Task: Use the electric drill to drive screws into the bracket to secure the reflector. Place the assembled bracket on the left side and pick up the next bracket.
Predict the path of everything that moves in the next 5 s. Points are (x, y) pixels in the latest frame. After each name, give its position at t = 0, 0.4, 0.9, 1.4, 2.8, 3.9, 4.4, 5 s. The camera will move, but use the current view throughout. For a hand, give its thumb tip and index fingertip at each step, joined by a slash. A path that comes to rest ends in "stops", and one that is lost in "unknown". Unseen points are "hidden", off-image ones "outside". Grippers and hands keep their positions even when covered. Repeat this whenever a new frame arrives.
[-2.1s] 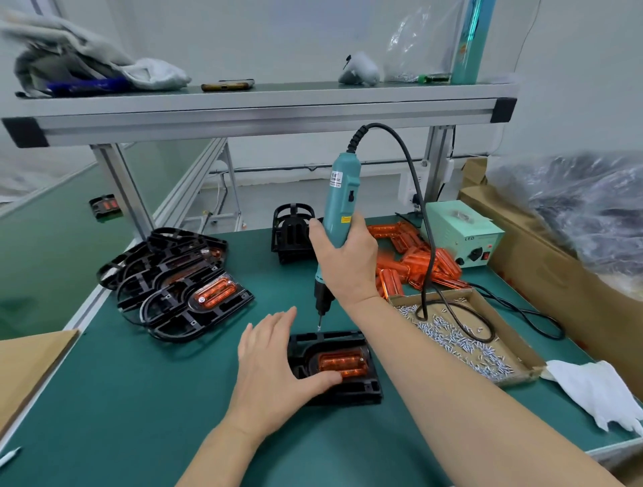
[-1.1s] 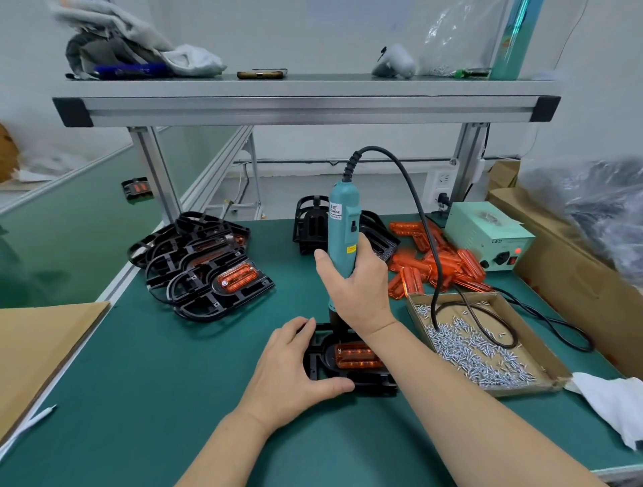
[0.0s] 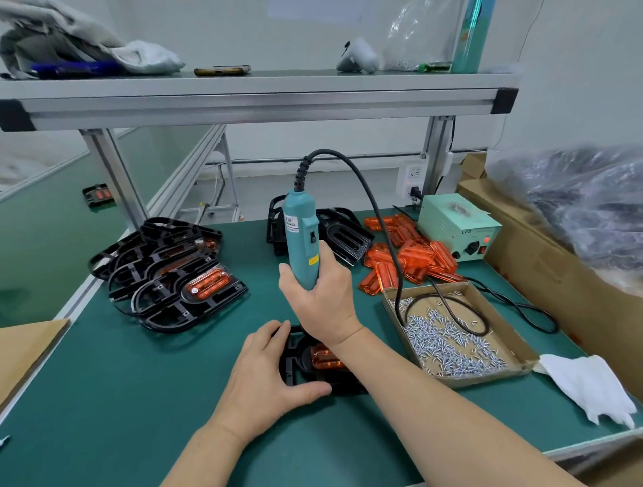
teal electric screwdriver: (305, 256) (305, 256) (363, 232) (397, 278) (401, 291) stops
black plastic bracket with orange reflector: (309, 362) (311, 362) (313, 355) (303, 339) (266, 311) (206, 310) (208, 308) (201, 319)
left hand: (329, 385)/(289, 314) (328, 385)/(291, 313) (326, 381)/(283, 311) (319, 359)/(268, 303) (298, 330)/(257, 274) (252, 318)/(198, 265) (265, 323)/(209, 267) (301, 323)/(257, 273)
right hand: (282, 264)/(301, 267) (283, 265)/(301, 270) (340, 222)/(348, 225) (390, 253)/(398, 269) (396, 273)/(414, 285) stops

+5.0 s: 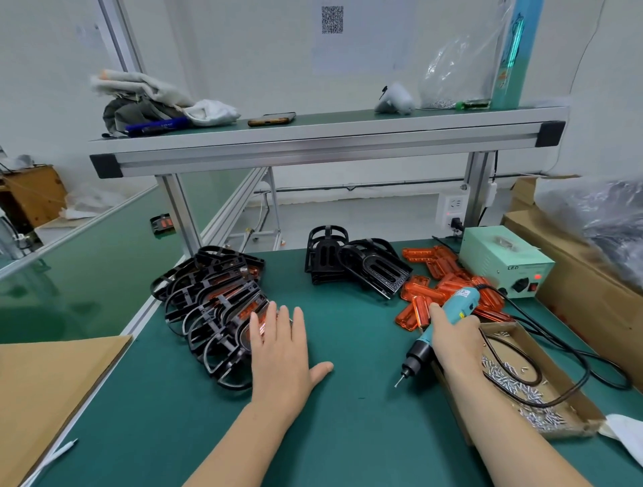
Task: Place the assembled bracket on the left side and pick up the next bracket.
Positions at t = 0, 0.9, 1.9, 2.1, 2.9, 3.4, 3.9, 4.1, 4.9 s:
left hand: (334, 355)/(294, 303) (346, 355)/(339, 341) (345, 354)/(338, 342) (344, 355)/(338, 340) (342, 357)/(340, 341) (342, 356)/(340, 339) (341, 357)/(339, 339) (341, 357)/(340, 339) (386, 281)/(383, 272)
right hand: (434, 304)/(453, 323) (438, 303)/(454, 323) (437, 304)/(453, 323) (438, 304)/(454, 323) (438, 305)/(453, 322) (437, 304)/(453, 322) (443, 303)/(456, 319) (442, 303)/(468, 311) (441, 305)/(471, 308)

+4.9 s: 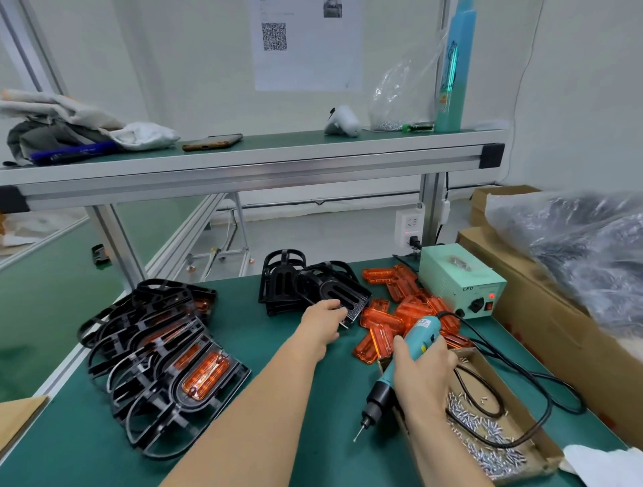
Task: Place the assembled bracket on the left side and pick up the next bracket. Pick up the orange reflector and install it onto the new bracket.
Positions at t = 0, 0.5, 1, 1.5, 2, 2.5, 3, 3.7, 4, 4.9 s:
black plastic bracket: (333, 291) (332, 294) (292, 327) (289, 343) (299, 353) (288, 405) (293, 424) (292, 434) stops
orange reflector: hidden hidden hidden hidden hidden hidden hidden (332, 335) (311, 355) (315, 371)
left hand: (343, 310)/(340, 299) (345, 314)/(348, 308) (304, 355)/(298, 338) (297, 399)/(291, 370) (282, 415)/(288, 396) (310, 401)/(289, 347) (315, 433)/(289, 377) (305, 363)/(298, 331) (316, 373)/(312, 342) (304, 366)/(306, 350)
right hand: (399, 334)/(430, 334) (397, 333)/(440, 328) (407, 340)/(434, 324) (365, 330)/(371, 352) (331, 346)/(329, 340) (320, 413)/(316, 409) (366, 331)/(382, 315) (340, 339)/(333, 317) (324, 356)/(318, 337) (313, 350)/(302, 331)

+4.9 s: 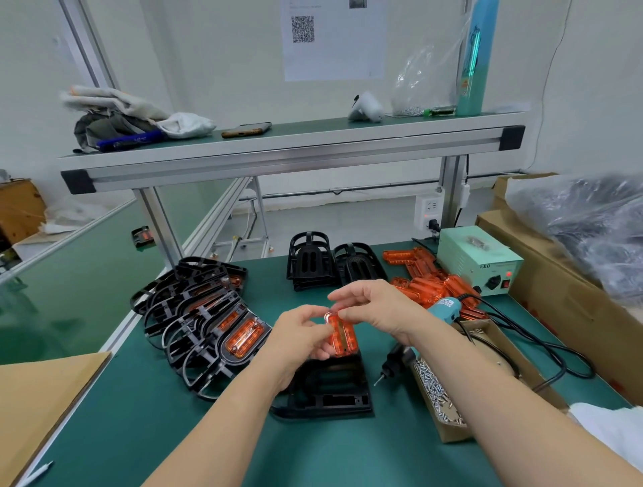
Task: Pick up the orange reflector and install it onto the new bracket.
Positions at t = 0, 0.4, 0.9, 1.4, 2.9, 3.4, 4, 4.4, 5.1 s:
orange reflector: (342, 333) (336, 334) (337, 344) (340, 348) (338, 363) (342, 372) (343, 378) (343, 377) (338, 379)
left hand: (332, 329)/(333, 315) (328, 332)/(323, 326) (308, 339)/(317, 346) (310, 347)/(318, 353) (338, 377)/(337, 349) (333, 371)/(339, 352) (332, 372)/(333, 359) (333, 375)/(331, 361) (324, 377)/(334, 364)
right hand: (339, 315)/(329, 299) (341, 325)/(335, 321) (336, 331)/(329, 331) (338, 336)/(332, 336) (345, 360)/(347, 351) (358, 359)/(357, 354) (358, 355)/(354, 354) (355, 358)/(355, 355) (349, 363)/(350, 361)

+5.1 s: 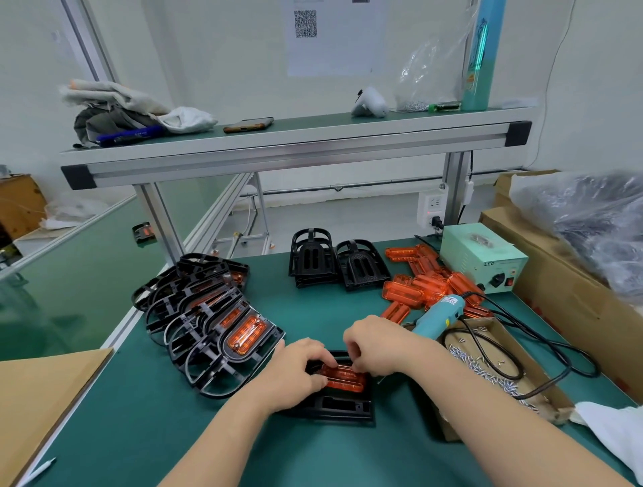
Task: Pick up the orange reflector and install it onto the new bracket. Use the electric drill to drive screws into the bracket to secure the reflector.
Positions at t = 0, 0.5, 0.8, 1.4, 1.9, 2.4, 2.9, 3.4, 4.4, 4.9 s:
black plastic bracket with orange reflector: (234, 349) (234, 349) (234, 349) (234, 349) (234, 349) (234, 349) (239, 351) (220, 336) (233, 349) (202, 360)
black plastic bracket with orange reflector: (216, 331) (216, 331) (216, 331) (216, 331) (216, 331) (216, 331) (216, 331) (207, 322) (210, 330) (198, 335)
left hand: (327, 374)/(337, 362) (313, 367)/(327, 365) (303, 369)/(328, 367) (308, 368)/(318, 357) (306, 366)/(316, 354) (353, 419)/(344, 380) (312, 326)/(297, 337) (282, 329)/(263, 361) (283, 345)/(279, 320) (252, 364)/(253, 329)
right hand: (352, 360)/(353, 359) (354, 380)/(352, 372) (354, 377)/(353, 370) (347, 377)/(346, 370) (354, 380)/(349, 374) (390, 304)/(394, 314) (413, 318)/(448, 319) (416, 315)/(449, 317) stops

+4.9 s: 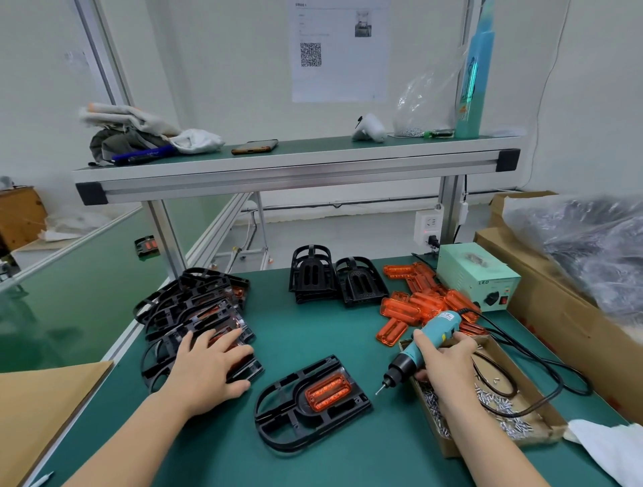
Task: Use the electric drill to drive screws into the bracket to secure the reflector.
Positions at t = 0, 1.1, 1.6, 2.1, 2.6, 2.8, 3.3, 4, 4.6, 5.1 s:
black plastic bracket with orange reflector: (203, 374) (204, 388) stops
black plastic bracket with orange reflector: (199, 348) (189, 358) stops
left hand: (251, 379)/(252, 344) (320, 388)/(309, 347) (322, 409)/(298, 359) (337, 429)/(311, 357) (310, 390)/(294, 362) (308, 388)/(294, 362) (297, 379)/(283, 354) (293, 375)/(286, 359) stops
right hand: (415, 331)/(448, 330) (417, 329)/(455, 321) (417, 329)/(455, 324) (418, 329)/(450, 325) (419, 329)/(456, 325) (419, 328)/(457, 325) (431, 366)/(460, 327) (422, 356)/(427, 356) (422, 358)/(426, 359) (428, 357)/(434, 355)

